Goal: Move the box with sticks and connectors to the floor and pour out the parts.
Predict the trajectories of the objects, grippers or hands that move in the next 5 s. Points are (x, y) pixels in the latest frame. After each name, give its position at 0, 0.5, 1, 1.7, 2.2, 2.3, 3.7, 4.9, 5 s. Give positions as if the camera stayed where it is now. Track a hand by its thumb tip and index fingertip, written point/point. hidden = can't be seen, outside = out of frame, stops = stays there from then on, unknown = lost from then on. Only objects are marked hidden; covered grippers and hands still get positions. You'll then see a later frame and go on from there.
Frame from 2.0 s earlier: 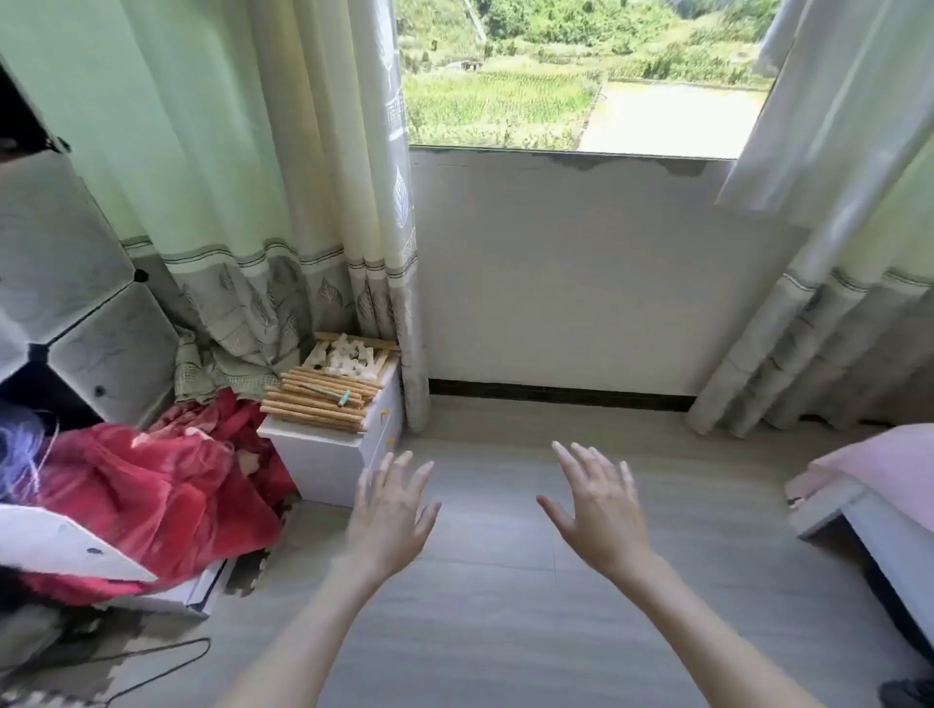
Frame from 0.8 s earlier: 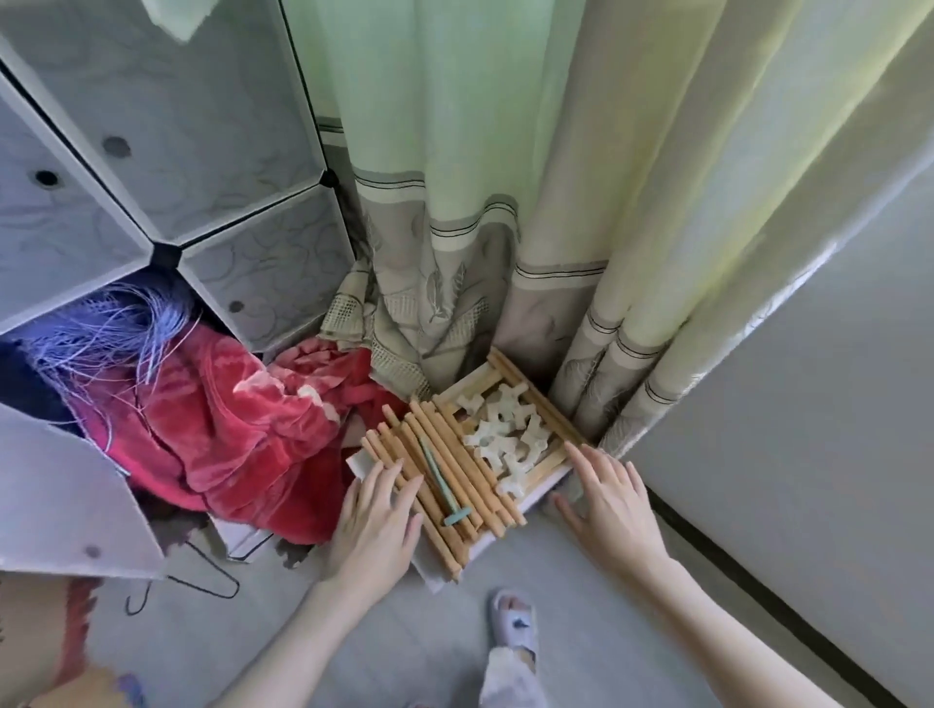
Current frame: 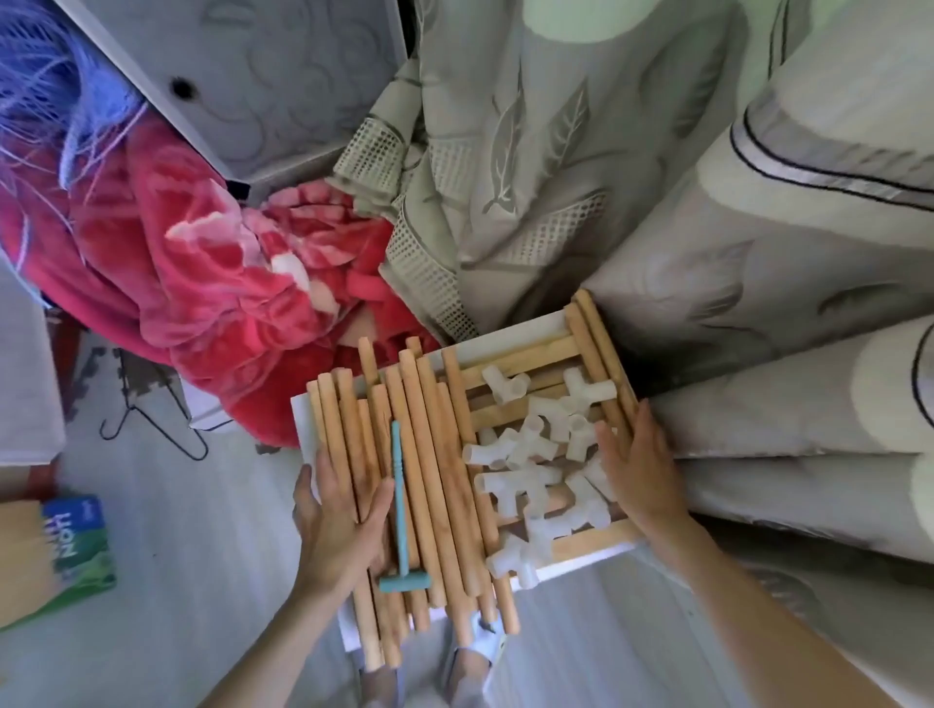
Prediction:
stack of slatted wooden panels: (482, 461) (487, 478) (488, 481) (476, 492) (402, 580) (378, 618) outside outside outside
small teal mallet: (400, 511) (382, 499) (383, 495) (370, 514) (255, 564) (228, 592) outside outside outside
pile of white plastic connectors: (540, 464) (535, 479) (533, 481) (518, 499) (454, 614) (430, 681) outside outside outside
white plastic three-way connector: (515, 559) (487, 578) (486, 578) (466, 597) outside outside outside outside outside
bundle of long wooden sticks: (358, 511) (352, 500) (351, 499) (334, 510) (215, 538) (191, 552) outside (388, 696) (386, 701)
bundle of short wooden sticks: (435, 493) (424, 492) (424, 494) (409, 508) (314, 574) (291, 606) outside outside outside
left hand: (390, 479)/(327, 434) (388, 468)/(327, 437) (393, 466)/(344, 418) (376, 485)/(318, 419) (265, 537)/(229, 401) (248, 571)/(223, 406) outside/(401, 700) outside/(426, 678) outside/(414, 689)
right hand: (594, 424)/(630, 392) (587, 457)/(619, 439) (577, 458)/(615, 423) (565, 479)/(600, 439) (526, 617)/(577, 597) (513, 704)/(582, 675) outside outside outside

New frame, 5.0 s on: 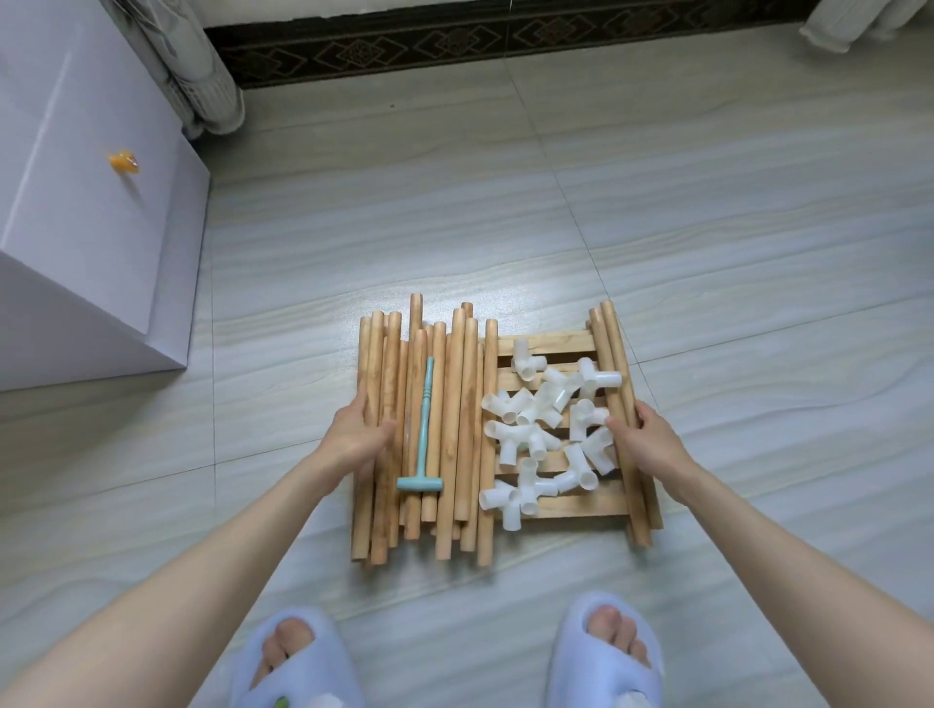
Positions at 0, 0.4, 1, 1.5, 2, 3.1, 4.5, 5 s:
small teal mallet: (425, 426) (423, 430) (423, 419) (439, 403) (612, 360) (722, 410) (717, 421) (717, 421)
pile of white plastic connectors: (547, 429) (547, 435) (547, 435) (547, 435) (547, 435) (547, 435) (716, 396) (732, 411)
left hand: (396, 417)/(374, 385) (409, 458)/(400, 424) (418, 449)/(413, 424) (437, 435)/(435, 410) (609, 387)/(614, 364) (644, 402)/(663, 374) (680, 385)/(671, 366) (686, 404)/(696, 373)
right hand: (607, 414)/(612, 401) (563, 435)/(570, 399) (490, 425)/(500, 375) (506, 408)/(507, 366) (707, 376)/(729, 363) (721, 404)/(742, 374) (742, 397)/(751, 389) (751, 403)/(760, 384)

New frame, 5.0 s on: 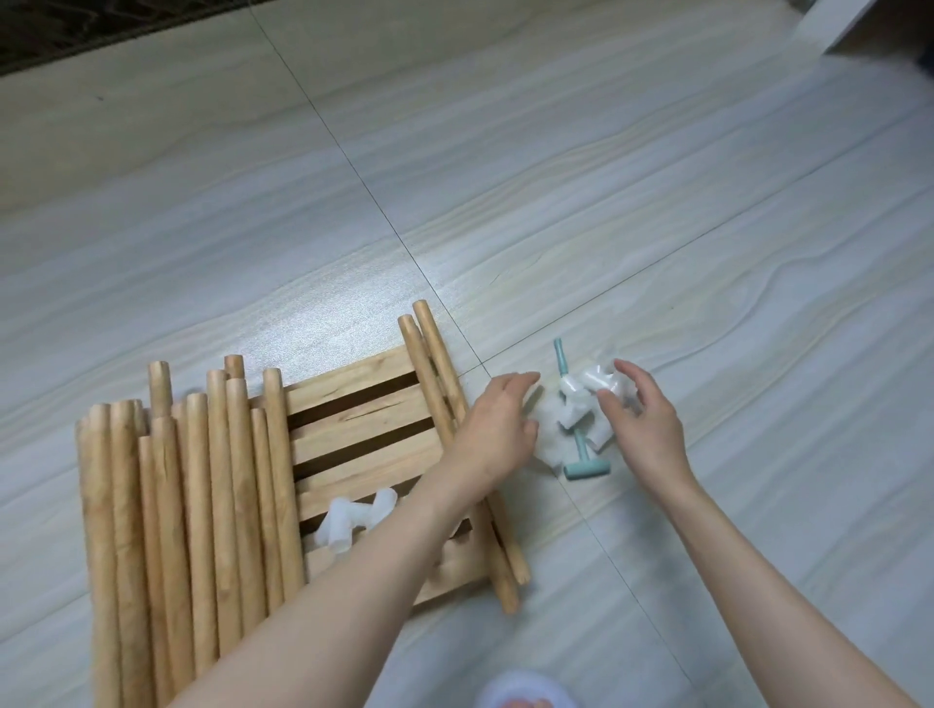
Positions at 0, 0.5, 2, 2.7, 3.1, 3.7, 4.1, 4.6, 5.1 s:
pile of white plastic connectors: (579, 409) (563, 405) (584, 400) (572, 391) stops
white plastic three-way connector: hidden hidden hidden (422, 561) (411, 557) (448, 525) (593, 472) (605, 417) hidden
white plastic three-way connector: (327, 625) (327, 625) (327, 625) (327, 625) (346, 599) (372, 589) (456, 519) (546, 407) hidden
left hand: (528, 413)/(536, 368) (376, 519)/(377, 476) (546, 408)/(531, 393) (385, 509)/(396, 460) (357, 696)/(361, 574) (383, 587)/(388, 566) (459, 520)/(466, 508) (575, 408)/(554, 378) (452, 463)/(460, 403)
right hand: (603, 388)/(611, 359) (422, 529)/(414, 480) (626, 386)/(637, 370) (476, 500)/(463, 476) (410, 561)/(415, 504) (457, 507)/(455, 483) (605, 460)/(616, 441) (617, 417)/(628, 405) (541, 438)/(544, 395)

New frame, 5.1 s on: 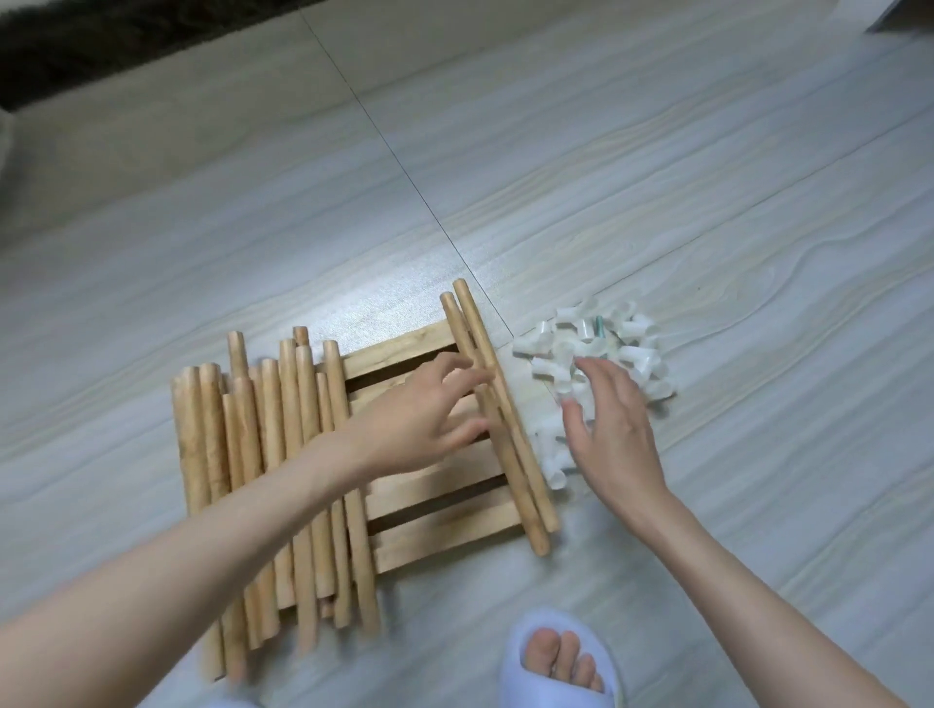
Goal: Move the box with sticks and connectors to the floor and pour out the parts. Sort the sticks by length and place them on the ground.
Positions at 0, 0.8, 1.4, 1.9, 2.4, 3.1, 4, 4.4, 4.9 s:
bundle of long wooden sticks: (222, 511) (223, 514) (254, 512) (252, 508) (113, 516) outside outside outside outside
bundle of short wooden sticks: (302, 489) (303, 488) (311, 491) (305, 495) (180, 508) (28, 547) outside outside (36, 529)
left hand: (491, 415)/(497, 365) (252, 481)/(198, 428) (254, 461)/(193, 441) (254, 452)/(249, 438) (118, 486)/(129, 443) outside outside outside outside
right hand: (570, 398)/(573, 361) (300, 440)/(336, 405) (283, 441)/(312, 423) (252, 428)/(259, 438) (85, 456)/(102, 454) outside outside outside outside

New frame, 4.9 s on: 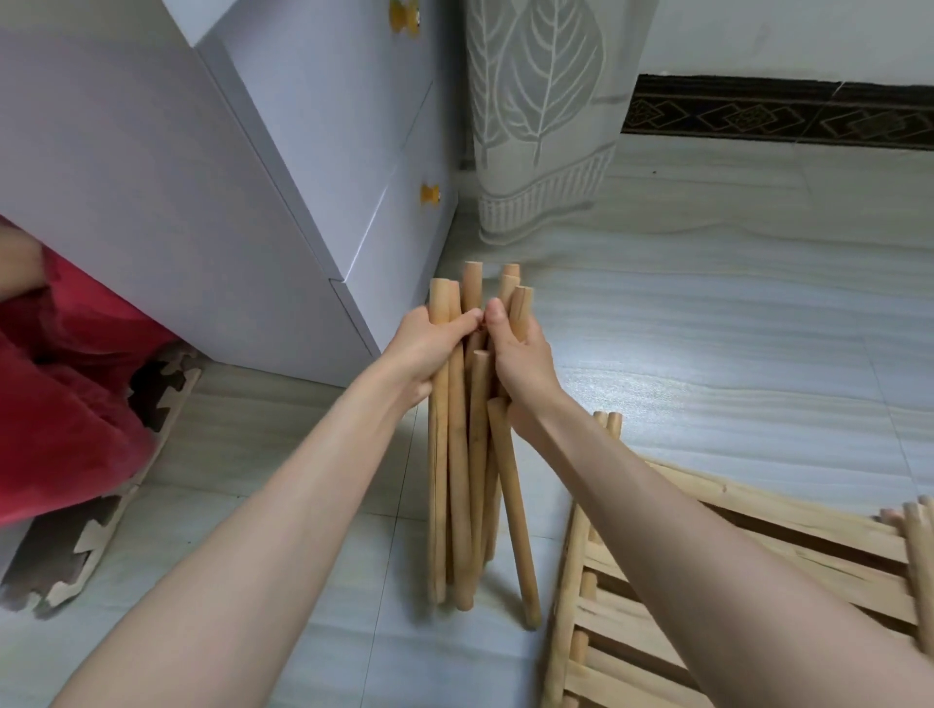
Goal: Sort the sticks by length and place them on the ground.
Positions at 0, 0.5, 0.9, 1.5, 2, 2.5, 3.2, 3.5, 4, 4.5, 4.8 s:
bundle of long wooden sticks: (464, 423) (477, 401) (469, 447) (479, 442) (475, 351) hidden hidden hidden hidden (199, 536) (241, 522)
bundle of short wooden sticks: (493, 489) (491, 512) (468, 551) (440, 545) stops
left hand: (483, 311)/(475, 316) (485, 324)/(481, 328) (477, 380)/(477, 385) (471, 369)/(471, 370) (456, 304)/(459, 302) (224, 348)/(232, 342) (138, 389)/(177, 371) (234, 435)/(206, 370) (246, 406)/(208, 383) (329, 457)/(300, 424) (343, 454)/(314, 419)
right hand: (487, 298)/(476, 308) (496, 311)/(480, 324) (486, 370)/(471, 385) (509, 343)/(501, 356) (520, 254)/(518, 256) (348, 311)/(332, 305) (244, 451)/(247, 403) (234, 487)/(226, 395) (220, 501)/(233, 404) (483, 512)/(497, 470) (489, 526)/(509, 496)

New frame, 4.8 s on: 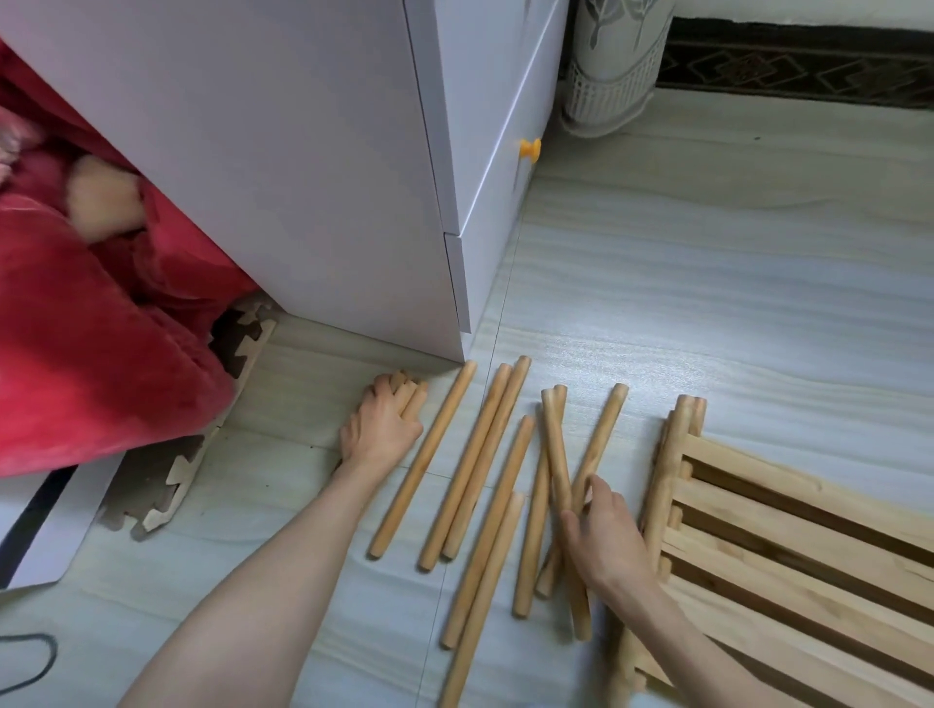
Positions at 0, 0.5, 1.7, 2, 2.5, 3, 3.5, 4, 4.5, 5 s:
bundle of long wooden sticks: (365, 474) (355, 518) stops
bundle of short wooden sticks: (504, 496) (510, 501) (516, 525) (514, 525) (567, 361) (546, 343) (540, 420) (488, 515) (455, 540) (464, 545)
left hand: (414, 416)/(386, 379) (417, 432)/(372, 374) (497, 531)/(476, 493) (503, 532)/(504, 510) (536, 404)/(540, 353) (556, 381)/(538, 337) (530, 419)/(538, 369) (508, 443)/(498, 404) (458, 489)/(438, 433) (511, 567)/(493, 489)
right hand: (564, 501)/(583, 473) (569, 528)/(571, 522) (514, 514)/(510, 512) (513, 524)/(500, 517) (547, 393)/(544, 394) (550, 384)/(542, 371) (546, 443)/(537, 382) (501, 466)/(484, 453) (490, 504)/(487, 490) (537, 523)/(519, 510)

